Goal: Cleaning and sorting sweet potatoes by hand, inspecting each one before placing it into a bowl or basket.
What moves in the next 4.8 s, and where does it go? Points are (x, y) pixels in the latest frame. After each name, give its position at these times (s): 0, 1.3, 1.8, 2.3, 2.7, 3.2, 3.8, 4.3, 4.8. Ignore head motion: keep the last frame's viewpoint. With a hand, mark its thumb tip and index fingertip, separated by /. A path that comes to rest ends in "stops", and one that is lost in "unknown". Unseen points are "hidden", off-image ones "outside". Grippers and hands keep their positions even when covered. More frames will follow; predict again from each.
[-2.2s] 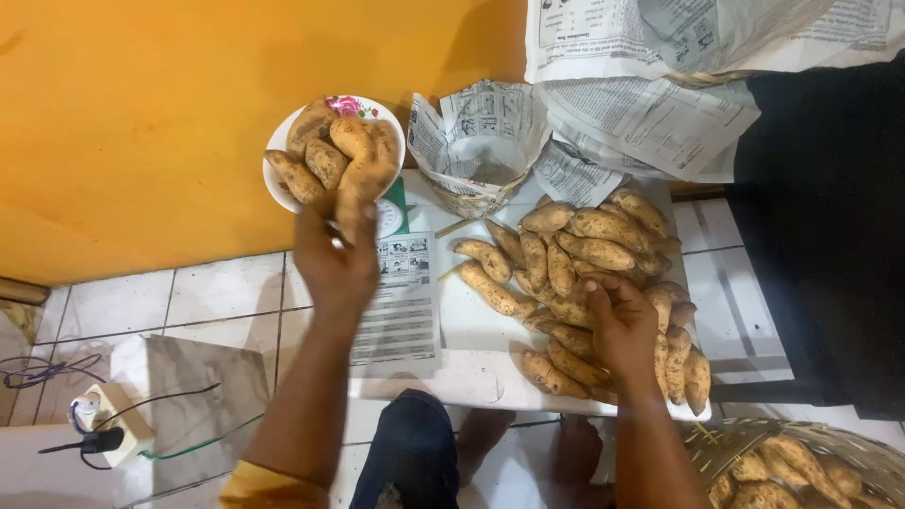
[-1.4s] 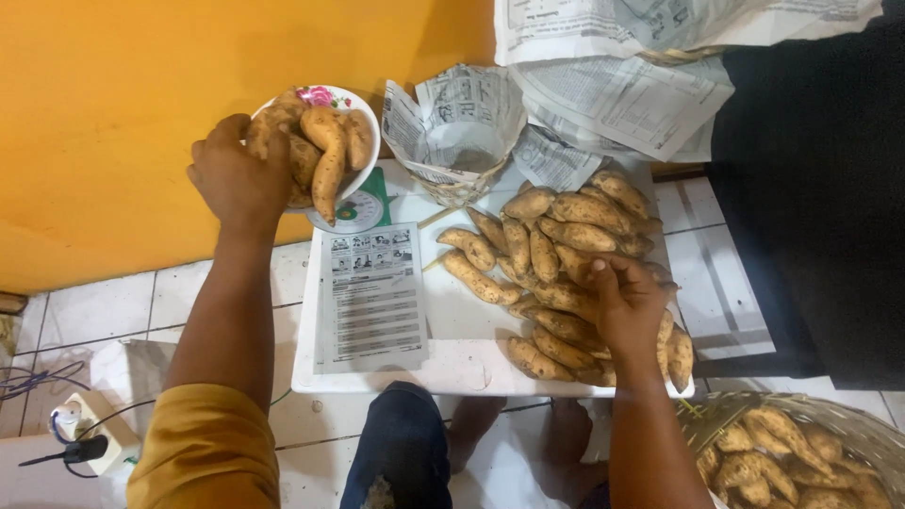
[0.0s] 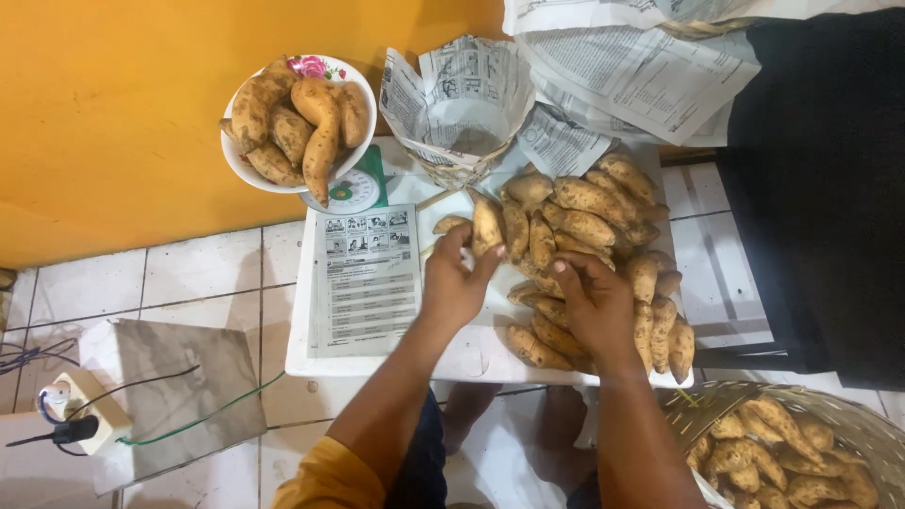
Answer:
long bent pale sweet potato: (486, 230) (507, 248) (545, 265) (571, 328) (581, 292) (594, 309) (589, 310) (581, 295) (578, 277)
left hand: (503, 252)/(481, 232) (569, 272)/(554, 257) (558, 292)/(548, 275) (581, 362)/(577, 359) (586, 330)/(569, 310) (588, 338)/(576, 320) (579, 364)/(571, 358) (580, 347)/(578, 340) (589, 331)/(566, 306)
right hand: (563, 265)/(558, 256) (555, 279)/(535, 295) (564, 267)/(583, 238) (619, 284)/(609, 303) (628, 238)/(608, 273) (655, 246)/(605, 241) (595, 293)/(590, 249) (583, 259)/(591, 249) (575, 247)/(580, 230)

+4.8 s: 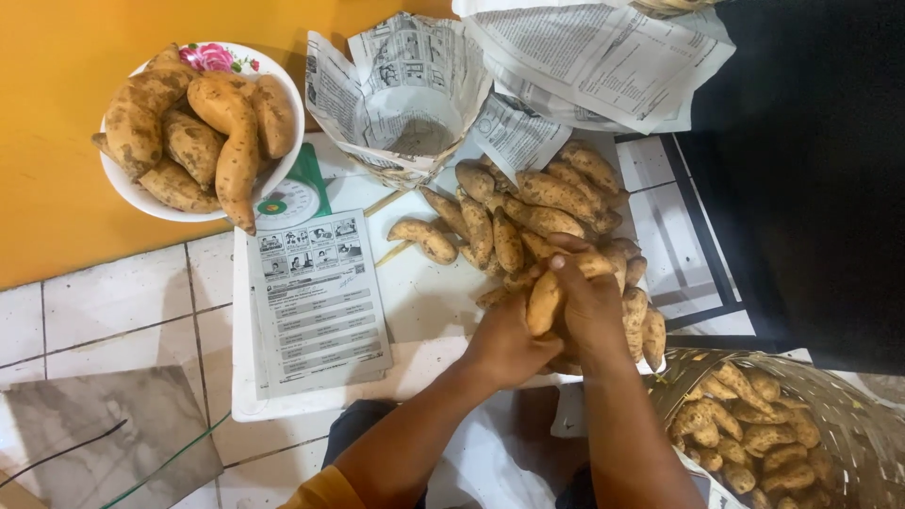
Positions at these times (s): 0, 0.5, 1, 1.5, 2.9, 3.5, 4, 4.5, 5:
long bent pale sweet potato: (554, 290) (565, 303) (560, 314) (552, 295) (569, 314) (552, 293) (554, 292) stops
left hand: (570, 343)/(541, 314) (559, 369)/(565, 352) (562, 369)/(555, 357) (565, 344)/(539, 326) (569, 374)/(565, 367) (547, 334)/(530, 317) (555, 334)/(534, 304) (562, 339)/(561, 322) (564, 332)/(559, 319)
right hand: (549, 258)/(551, 237) (564, 274)/(546, 258) (543, 293)/(539, 269) (536, 264)/(545, 263) (629, 243)/(588, 264) (539, 266)/(542, 265) (550, 270)/(551, 268) (547, 269)/(560, 258) (567, 250)/(573, 253)

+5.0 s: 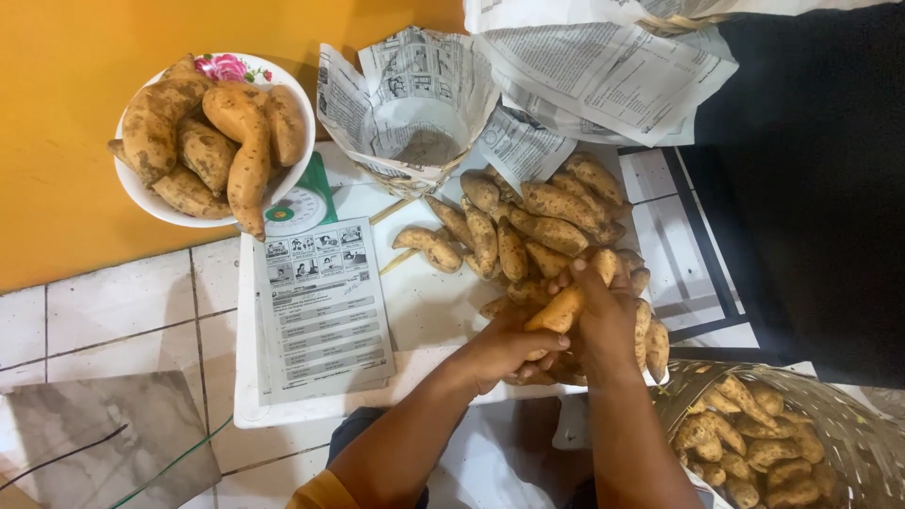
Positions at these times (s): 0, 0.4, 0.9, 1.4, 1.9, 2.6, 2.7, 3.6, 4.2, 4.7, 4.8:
long bent pale sweet potato: (566, 304) (557, 283) (502, 266) (497, 271) (540, 267) (565, 307) (572, 316) (562, 298) (562, 304) (578, 322) (573, 310)
left hand: (569, 341)/(564, 328) (547, 278)/(555, 317) (530, 278)/(503, 260) (482, 266)/(483, 270) (481, 252)/(498, 266) (569, 365)/(568, 342) (567, 374)/(570, 353) (550, 345)/(537, 325) (569, 360)/(561, 340) (568, 364)/(568, 350) (564, 345)/(548, 316)
right hand: (573, 259)/(579, 262) (553, 270)/(555, 261) (508, 298)/(519, 252) (528, 279)/(506, 282) (559, 267)/(587, 251) (579, 261)/(582, 258) (611, 260)/(592, 273) (548, 272)/(578, 249) (556, 269)/(573, 250) (616, 278)/(584, 285) (608, 268)/(587, 278)

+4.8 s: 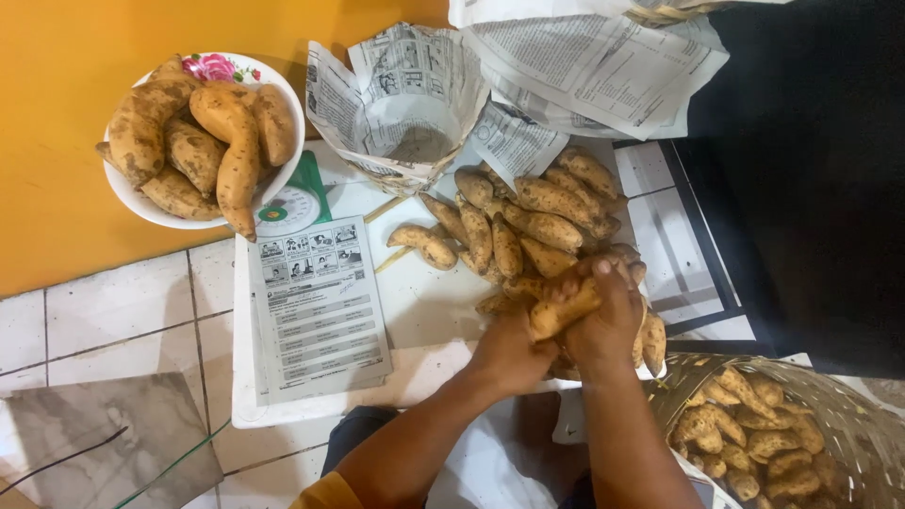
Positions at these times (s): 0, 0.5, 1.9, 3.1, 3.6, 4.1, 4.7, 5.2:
long bent pale sweet potato: (567, 307) (585, 319) (567, 328) (521, 301) (463, 285) (485, 274) (551, 290) (569, 346)
left hand: (559, 342)/(543, 313) (568, 372)/(575, 355) (568, 381)/(551, 368) (550, 324)/(546, 308) (434, 254)/(467, 262) (461, 253)/(462, 255) (556, 341)/(538, 294) (560, 383)/(570, 373)
right hand: (601, 265)/(580, 275) (657, 266)/(624, 280) (580, 274)/(562, 272) (551, 275)/(520, 273) (494, 308)/(488, 281) (515, 311)/(517, 271) (585, 248)/(585, 240) (657, 278)/(617, 309)

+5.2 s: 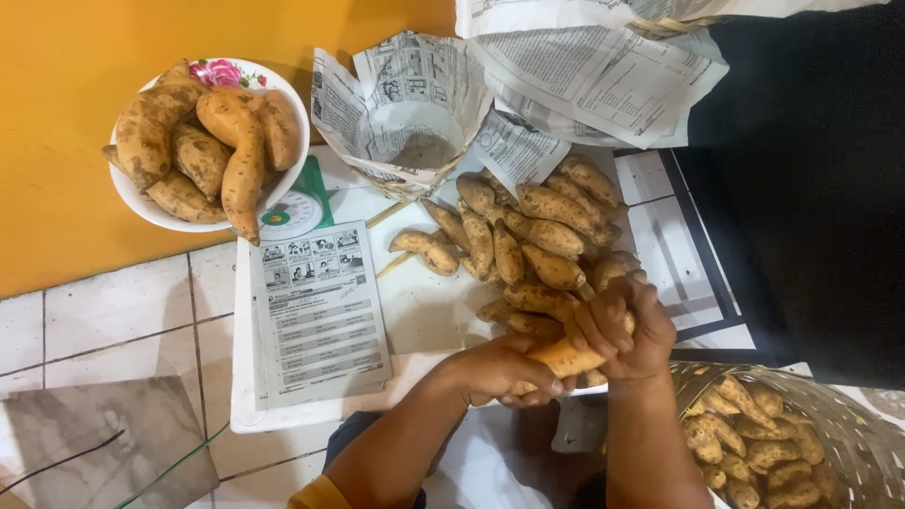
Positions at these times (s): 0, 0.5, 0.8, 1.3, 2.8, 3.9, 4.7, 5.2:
long bent pale sweet potato: (571, 353) (566, 331) (567, 338) (564, 314) (571, 315) (583, 295) (524, 277) (511, 288)
left hand: (562, 391)/(571, 380) (568, 355)/(549, 328) (575, 378)/(569, 355) (560, 345)/(540, 326) (563, 361)/(562, 337) (579, 358)/(566, 322) (542, 299)/(509, 253) (506, 281)/(497, 252)
right hand: (659, 287)/(619, 317) (591, 269)/(559, 282) (580, 298)/(550, 269) (587, 268)/(609, 228) (571, 287)/(573, 289) (551, 311)/(553, 292) (523, 329)/(528, 277) (511, 340)/(509, 322)

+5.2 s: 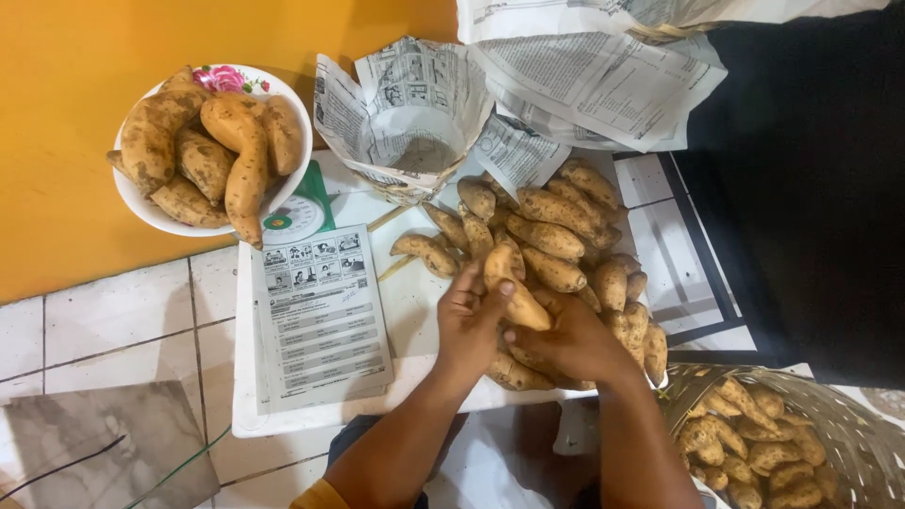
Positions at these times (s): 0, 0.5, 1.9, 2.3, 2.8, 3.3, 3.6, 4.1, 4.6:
long bent pale sweet potato: (512, 290) (523, 285) (550, 331) (558, 313) (571, 326) (567, 321) (572, 341) (566, 333) (564, 324)
left hand: (506, 283)/(497, 254) (470, 253)/(477, 263) (563, 363)/(562, 350) (567, 353)/(554, 333) (572, 372)/(566, 359) (565, 357)/(552, 329) (567, 376)/(567, 359) (567, 376)/(555, 355) (567, 351)/(544, 336)
right hand: (512, 342)/(509, 323) (530, 295)/(544, 268) (544, 300)/(542, 300) (564, 272)/(566, 282) (620, 268)/(600, 294) (629, 264)/(606, 299) (628, 288)/(616, 325) (591, 281)/(589, 319) (588, 265)/(588, 304)

